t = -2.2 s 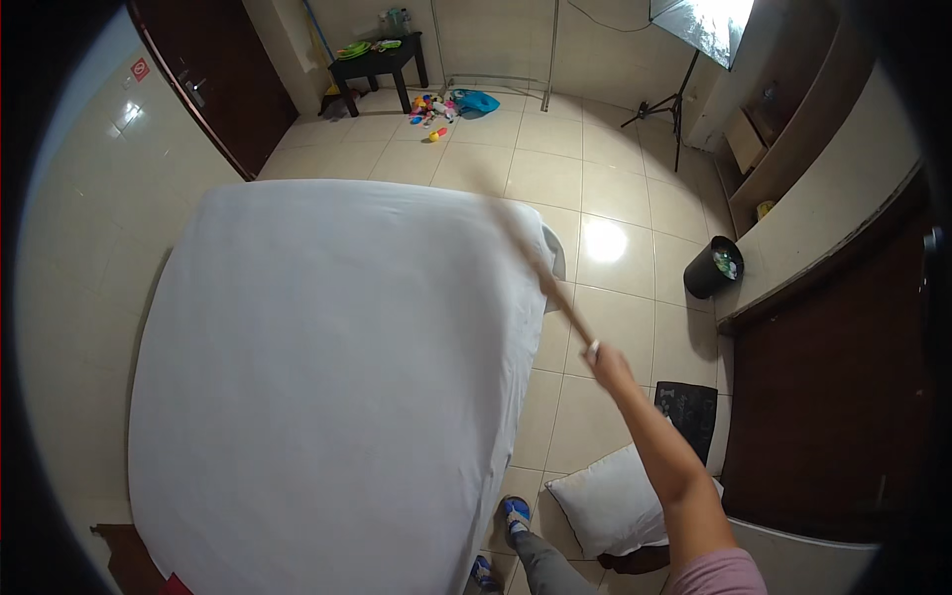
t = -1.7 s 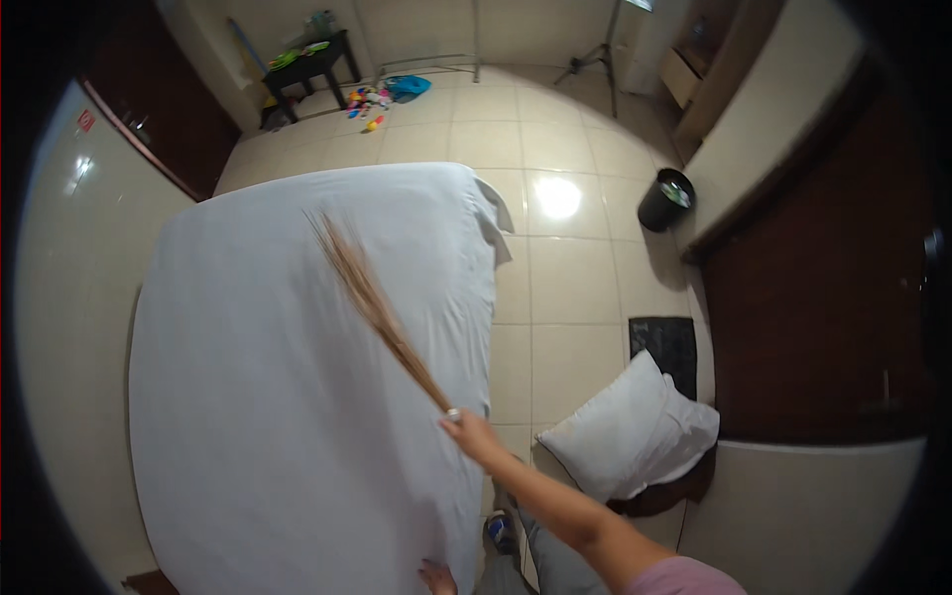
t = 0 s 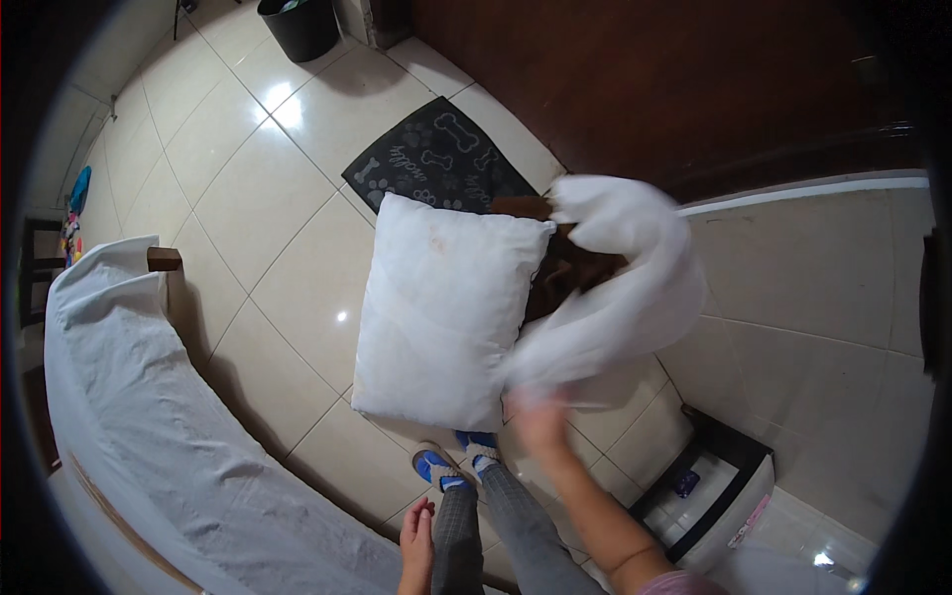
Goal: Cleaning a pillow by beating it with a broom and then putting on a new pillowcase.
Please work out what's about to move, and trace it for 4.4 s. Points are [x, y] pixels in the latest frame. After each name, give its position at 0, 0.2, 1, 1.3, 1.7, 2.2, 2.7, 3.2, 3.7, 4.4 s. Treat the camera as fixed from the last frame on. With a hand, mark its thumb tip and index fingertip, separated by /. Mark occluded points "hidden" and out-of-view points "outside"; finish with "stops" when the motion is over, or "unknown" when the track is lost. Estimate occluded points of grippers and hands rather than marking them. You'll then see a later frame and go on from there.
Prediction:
white pillow with black piping: [443, 312] [443, 312] [407, 408] outside hidden hidden hidden hidden hidden hidden
white pillowcase: [625, 297] [458, 539] [450, 549] outside outside outside hidden hidden hidden hidden
left hand: [426, 512]/[422, 499] [438, 532]/[441, 525] [458, 579]/[451, 567] [492, 594]/[485, 581] outside outside unknown
right hand: [512, 410]/[523, 389] [451, 565]/[442, 561] [452, 440]/[464, 413] outside outside outside unknown

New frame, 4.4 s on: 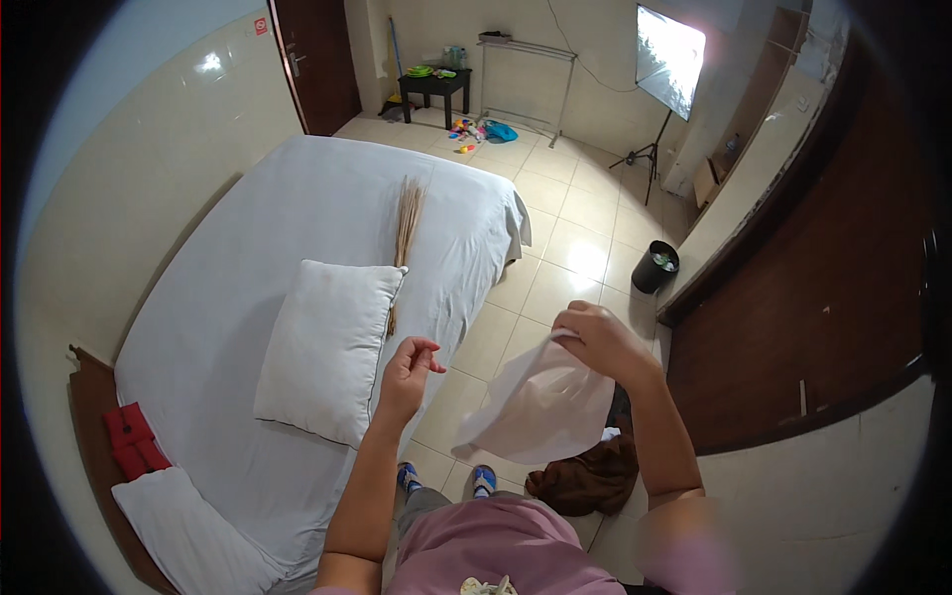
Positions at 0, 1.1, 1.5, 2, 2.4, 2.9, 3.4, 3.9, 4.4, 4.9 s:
white pillowcase: [538, 405] [500, 274] [490, 472] [471, 423] [461, 433] [470, 410] [452, 370] [423, 354] [476, 423] [489, 327]
left hand: [435, 355]/[438, 347] [311, 311]/[312, 304] [425, 516]/[408, 506] [459, 389]/[447, 396] [453, 410]/[445, 377] [425, 405]/[424, 387] [387, 361]/[397, 349] [294, 326]/[295, 307] [391, 511]/[399, 501] [377, 384]/[366, 358]
right hand: [555, 344]/[555, 332] [669, 276]/[690, 256] [559, 436]/[555, 429] [478, 407]/[468, 393] [458, 402]/[462, 394] [483, 373]/[482, 359] [536, 350]/[538, 340] [578, 305]/[566, 292] [569, 491]/[572, 487] [603, 357]/[608, 339]

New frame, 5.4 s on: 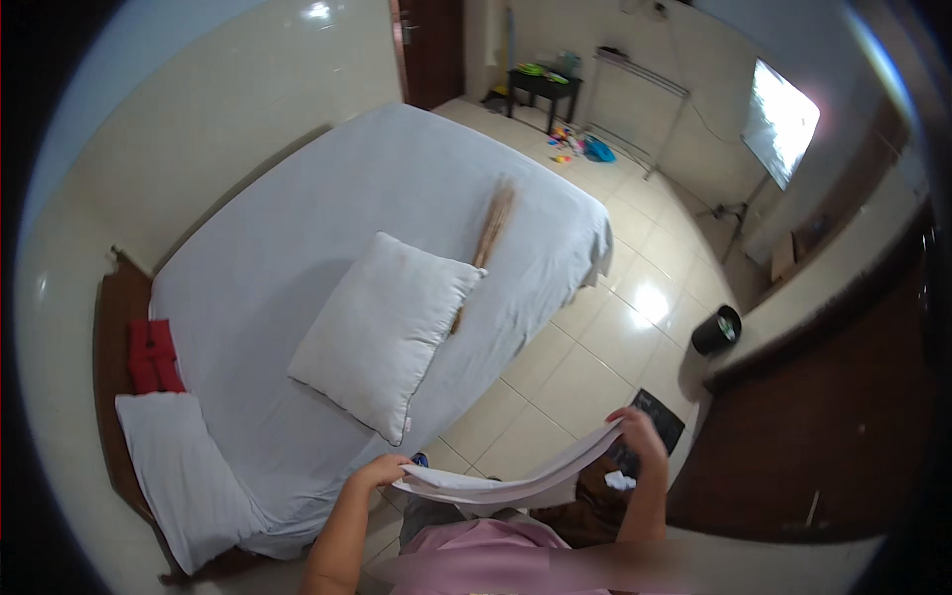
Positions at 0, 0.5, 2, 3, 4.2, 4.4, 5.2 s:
brown stick broom: [483, 253] hidden [489, 276] [509, 338] [461, 354] [556, 380] [511, 426]
white pillow with black piping: [384, 333] [384, 333] [384, 333] [388, 269] [415, 321] [421, 321] [428, 325]
white pillowcase: [513, 482] [406, 310] [292, 270] stops
left hand: [406, 478]/[413, 472] [245, 278]/[251, 263] [309, 439]/[307, 449] [317, 286]/[334, 287] [396, 382]/[365, 347] [400, 378]/[368, 346] [412, 390]/[392, 347]
right hand: [621, 427]/[608, 425] [449, 152]/[425, 130] [469, 331]/[475, 331] [498, 450]/[508, 452] [464, 462]/[474, 472] [479, 444]/[482, 456] [414, 489]/[417, 502]

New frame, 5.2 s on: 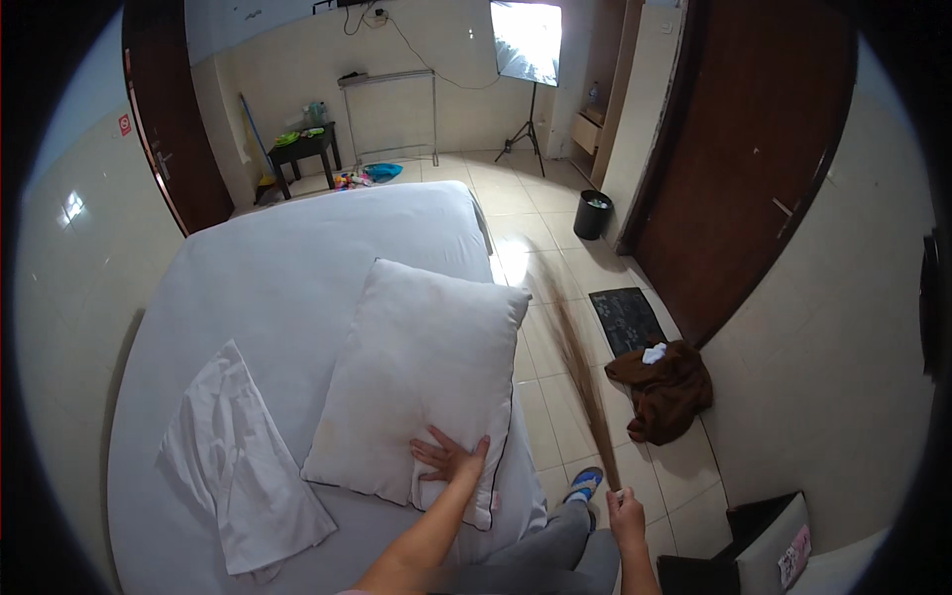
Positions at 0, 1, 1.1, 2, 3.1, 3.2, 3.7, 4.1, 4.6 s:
brown stick broom: [583, 379] [453, 521] [457, 479] [606, 416] [571, 416] [484, 452] [558, 450] [687, 369] [590, 426]
white pillow with black piping: [422, 387] [422, 387] [422, 387] [422, 387] [422, 387] [422, 387] [426, 384] [408, 306] [437, 405]
left hand: [489, 443]/[426, 430] [389, 530]/[350, 512] [390, 527]/[351, 512] unknown
right hand: [606, 496]/[618, 502] [573, 560]/[594, 547] [578, 546]/[599, 537] [622, 542]/[628, 547] [597, 519]/[608, 522] [594, 547]/[609, 545] [609, 565]/[622, 567] [633, 532]/[641, 530] [624, 532]/[634, 536]

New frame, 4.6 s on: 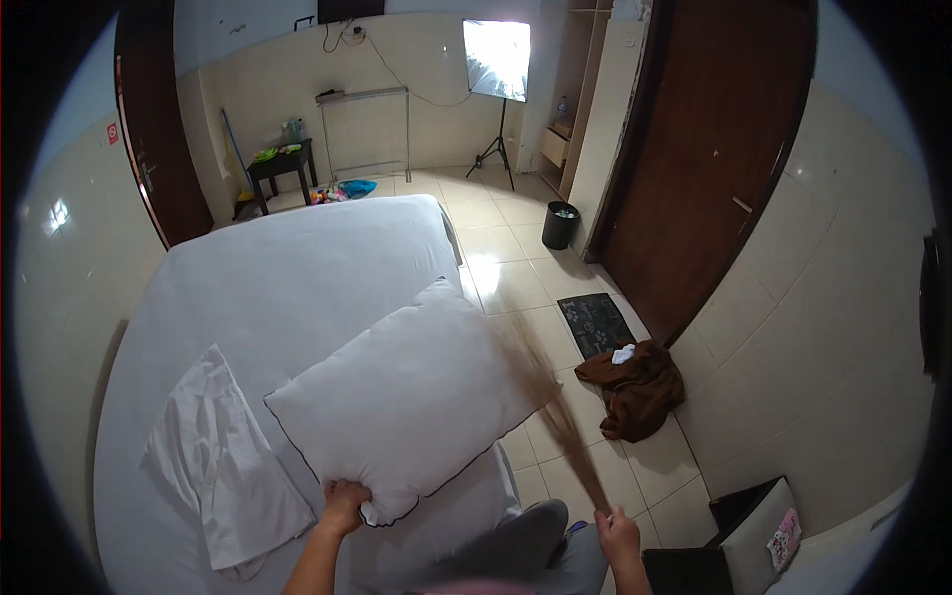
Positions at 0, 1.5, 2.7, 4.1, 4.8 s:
brown stick broom: [555, 414] [565, 382] [588, 436] [435, 466] [385, 420]
left hand: [360, 511]/[369, 505] [386, 522]/[391, 514] [369, 510]/[351, 506] [336, 522]/[368, 517] [343, 530]/[327, 520]
right hand: [596, 516]/[607, 519] [595, 465]/[609, 470] [585, 541]/[586, 548] [559, 551]/[574, 546] [482, 523]/[501, 519]

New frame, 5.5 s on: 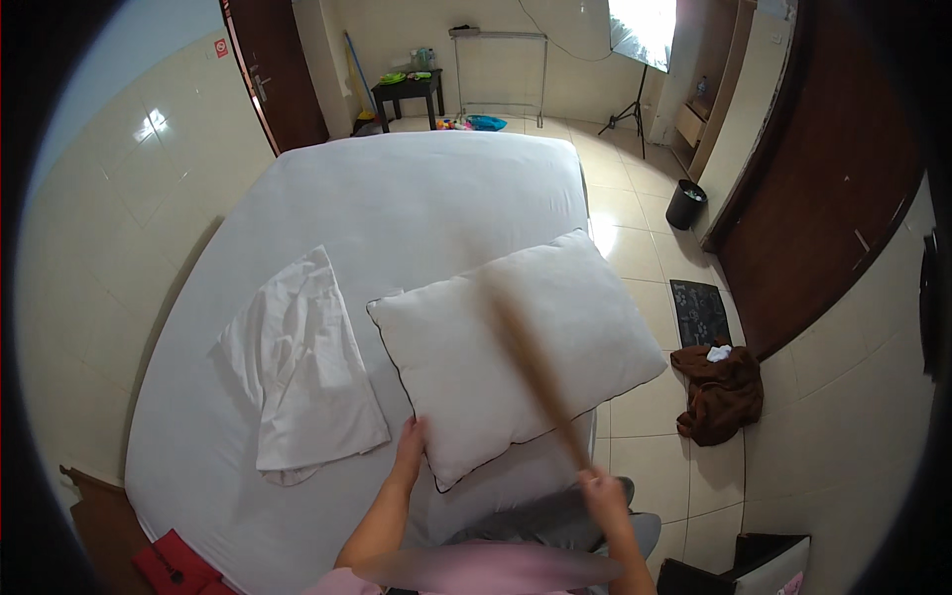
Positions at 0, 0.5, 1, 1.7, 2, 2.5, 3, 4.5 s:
brown stick broom: [528, 364] [620, 422] [652, 403] [471, 484] [630, 414] [706, 383] [663, 377] [714, 350]
white pillow with black piping: [513, 351] [429, 248] [220, 315] [229, 326] [243, 307] [397, 291] [496, 348] [496, 348]
left hand: [418, 418]/[418, 416] [335, 227]/[317, 211] [181, 307]/[168, 295] [204, 313]/[195, 308] [226, 297]/[211, 289] [245, 321]/[269, 290] [388, 382]/[366, 355] [474, 405]/[460, 373]
right hand: [582, 476]/[590, 481] [613, 503]/[604, 520] [656, 497]/[663, 500] [589, 537]/[603, 538] [630, 500]/[628, 509] [659, 496]/[659, 503] [645, 489]/[653, 496] [726, 448]/[734, 456]

